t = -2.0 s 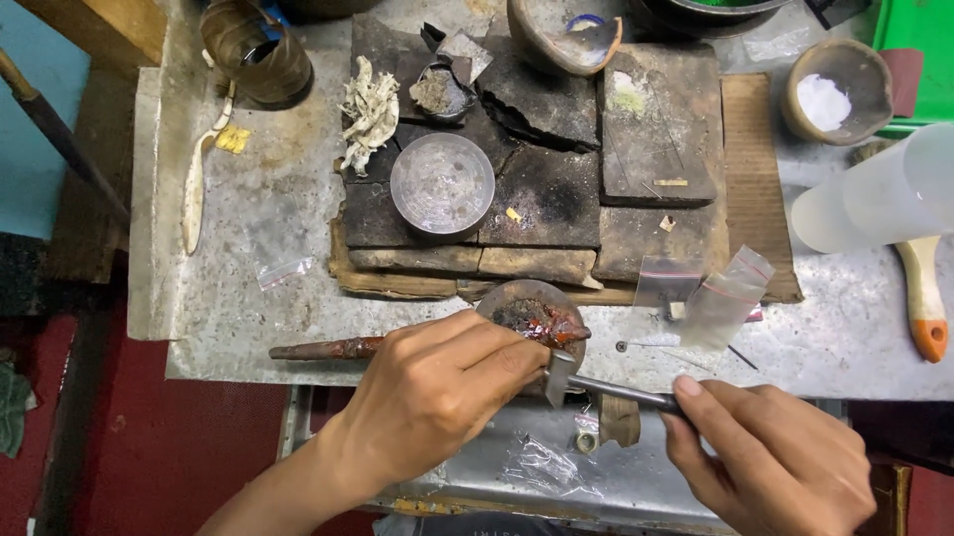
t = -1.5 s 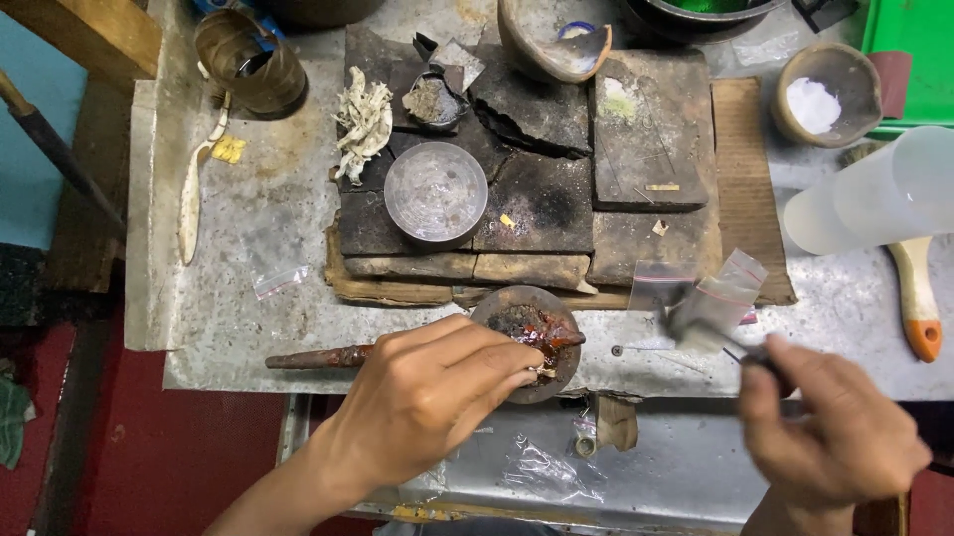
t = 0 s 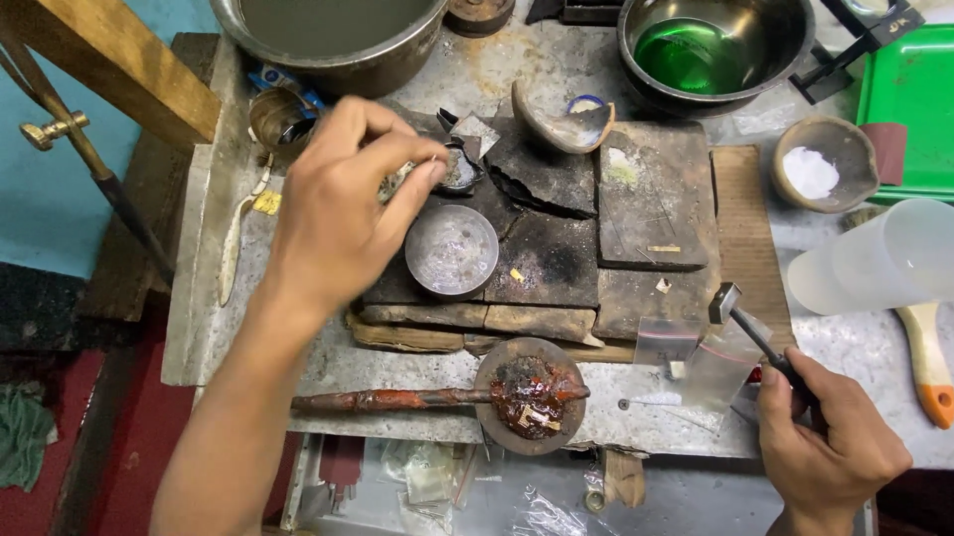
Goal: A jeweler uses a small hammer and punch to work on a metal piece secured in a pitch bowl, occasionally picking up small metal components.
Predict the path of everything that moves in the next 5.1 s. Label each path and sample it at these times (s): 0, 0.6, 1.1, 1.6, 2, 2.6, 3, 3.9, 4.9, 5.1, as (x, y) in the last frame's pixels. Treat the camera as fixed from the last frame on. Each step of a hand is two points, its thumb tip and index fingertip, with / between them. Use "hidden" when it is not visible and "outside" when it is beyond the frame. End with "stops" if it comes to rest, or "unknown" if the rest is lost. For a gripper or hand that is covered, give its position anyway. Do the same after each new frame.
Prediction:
tiny thin metal punch: (440, 159) (426, 251) (428, 253) (429, 253) (428, 254) (535, 421) (536, 420) (539, 419) (528, 413) (492, 392)
left hand: (437, 169)/(431, 158) (424, 264)/(429, 240) (428, 268)/(433, 244) (427, 269)/(432, 244) (427, 267)/(432, 245) (524, 425)/(534, 410) (528, 422)/(537, 411) (530, 421)/(539, 409) (522, 416)/(529, 409) (492, 400)/(499, 382)

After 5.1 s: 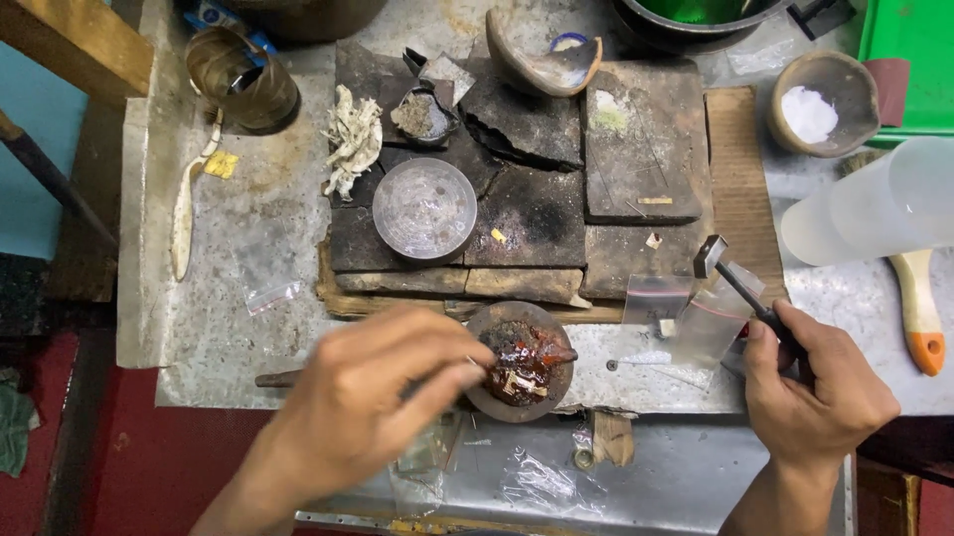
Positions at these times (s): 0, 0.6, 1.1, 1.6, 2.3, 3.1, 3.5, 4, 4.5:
tiny thin metal punch: (475, 362) (416, 213) (422, 212) (420, 214) (434, 263) (520, 393) stops
left hand: (476, 371)/(483, 351) (416, 225)/(419, 198) (419, 224)/(422, 201) (421, 225)/(424, 202) (438, 273)/(444, 250) (514, 393)/(518, 381) stops

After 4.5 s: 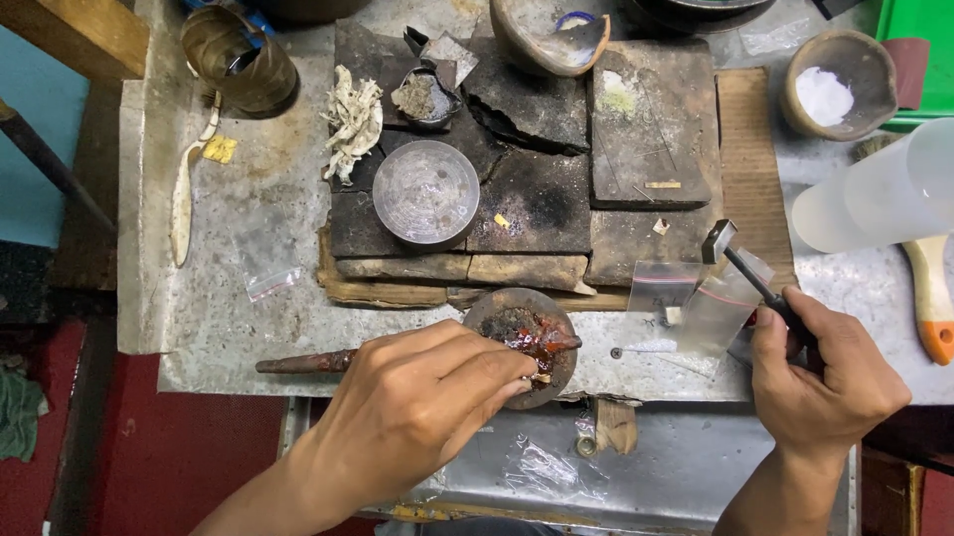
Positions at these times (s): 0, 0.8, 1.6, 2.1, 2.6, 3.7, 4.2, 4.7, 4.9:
small steel hammer with black handle: (763, 290) (765, 290) (732, 327) (668, 375) (661, 383) (649, 391) (645, 395) (651, 404) (650, 401)
right hand: (777, 303)/(790, 295) (778, 300)/(791, 294) (745, 329)/(760, 320) (696, 381)/(710, 364) (690, 388)/(702, 371) (676, 397)/(685, 376) (671, 401)/(676, 379) (679, 404)/(686, 383) (676, 403)/(685, 383)

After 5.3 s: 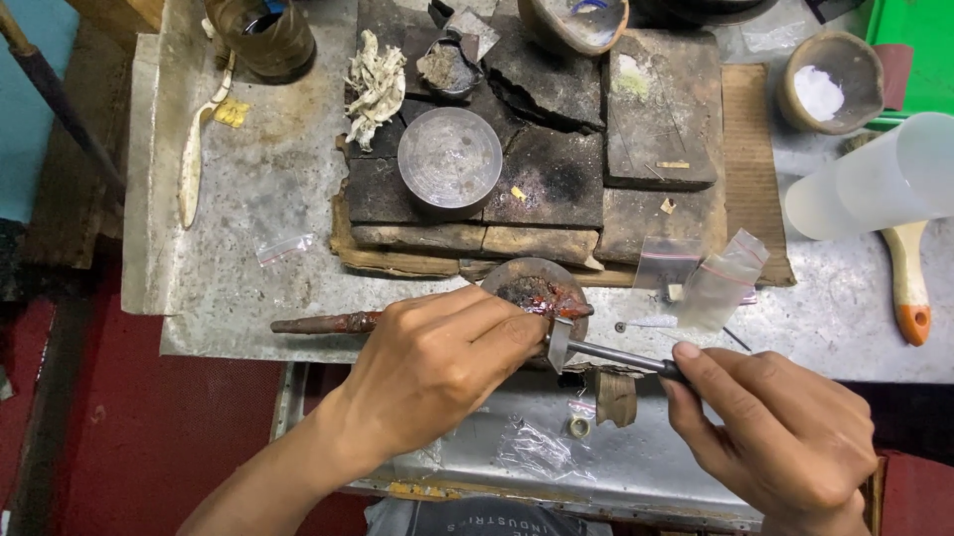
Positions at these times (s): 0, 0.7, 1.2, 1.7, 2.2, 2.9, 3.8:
small steel hammer with black handle: (648, 365) (659, 364) (647, 366) (652, 368) (661, 363) (763, 282) (760, 345)
tiny thin metal punch: (541, 338) (545, 340) (542, 338) (544, 341) (546, 340) (497, 313) (544, 332)
left hand: (538, 322)/(521, 342) (541, 334)/(539, 330) (535, 330)/(536, 330) (543, 336)/(537, 332) (542, 337)/(538, 330) (501, 320)/(503, 297) (538, 332)/(539, 322)
right hand: (674, 368)/(683, 347) (685, 362)/(692, 347) (676, 372)/(682, 350) (683, 366)/(687, 351) (686, 361)/(695, 347) (774, 293)/(789, 283) (743, 345)/(775, 322)

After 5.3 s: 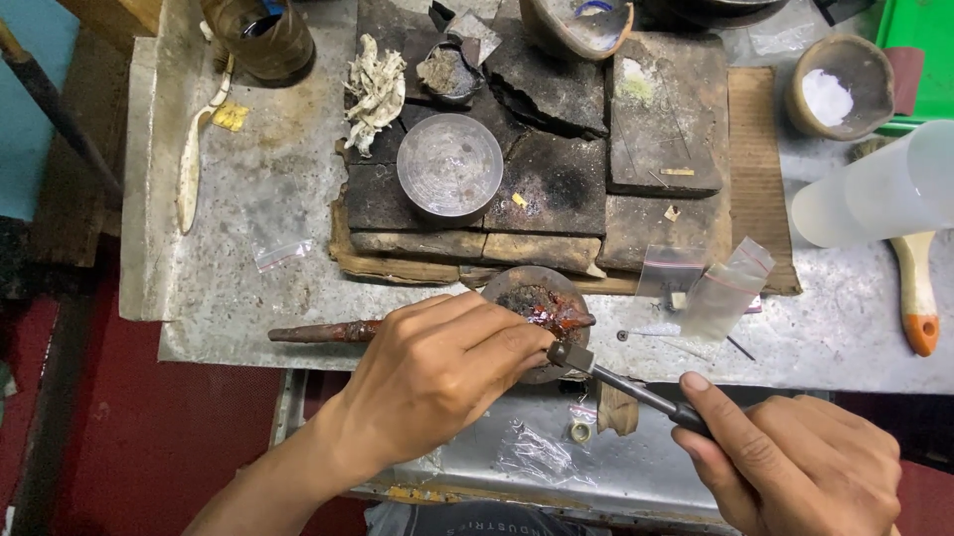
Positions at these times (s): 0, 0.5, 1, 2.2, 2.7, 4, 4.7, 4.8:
small steel hammer with black handle: (662, 405) (777, 374) (794, 295) (777, 289) stops
tiny thin metal punch: (547, 350) (537, 343) (417, 105) (432, 156) (433, 156) (476, 255) (549, 341) (549, 341)
left hand: (549, 349)/(539, 344) (528, 353)/(540, 335) (415, 115)/(418, 96) (430, 170)/(435, 147) (430, 171)/(435, 147) (476, 263)/(486, 248) (542, 340)/(543, 329) (544, 342)/(542, 331)
right hand: (690, 429)/(694, 375) (792, 402)/(759, 389) (794, 306)/(814, 293) (780, 307)/(800, 292) stops

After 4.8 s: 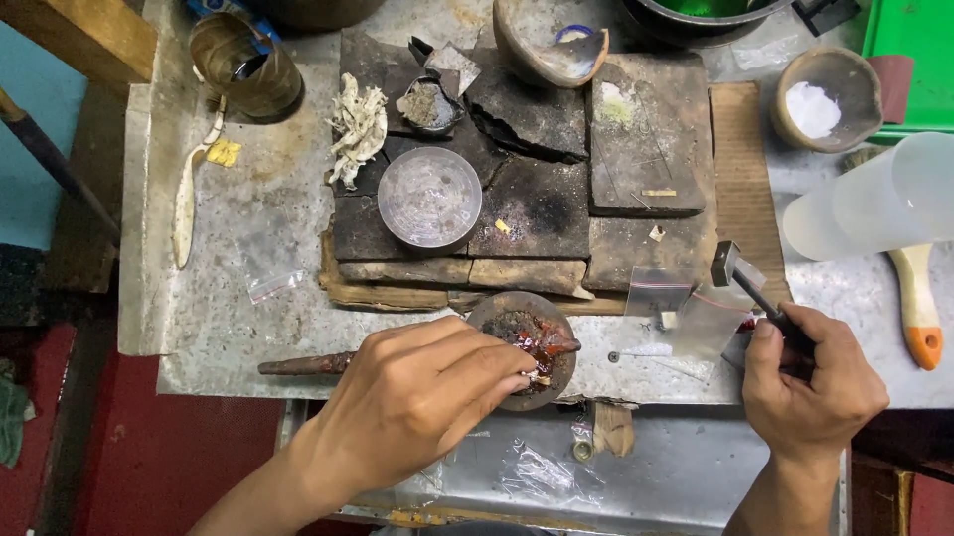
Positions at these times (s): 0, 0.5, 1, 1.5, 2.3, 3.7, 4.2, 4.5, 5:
small steel hammer with black handle: (768, 308) (769, 309) (766, 307) (716, 372) (640, 403) (638, 402) (793, 305) (792, 311) (786, 308)
tiny thin metal punch: (528, 374) (530, 373) (529, 371) (535, 372) (528, 374) (526, 377) (445, 303) (386, 122) (426, 88)
left hand: (523, 375)/(520, 364) (522, 373)/(524, 362) (524, 371)/(522, 364) (530, 368)/(524, 366) (522, 370)/(524, 361) (523, 371)/(518, 363) (446, 306)/(450, 288) (383, 132)/(389, 112) (423, 104)/(422, 77)
right hand: (774, 320)/(789, 311) (776, 320)/(789, 311) (774, 321)/(791, 311) (734, 377)/(738, 348) (662, 409)/(678, 387) (660, 411)/(674, 388) (795, 317)/(825, 315) (791, 318)/(817, 312) (788, 321)/(810, 306)

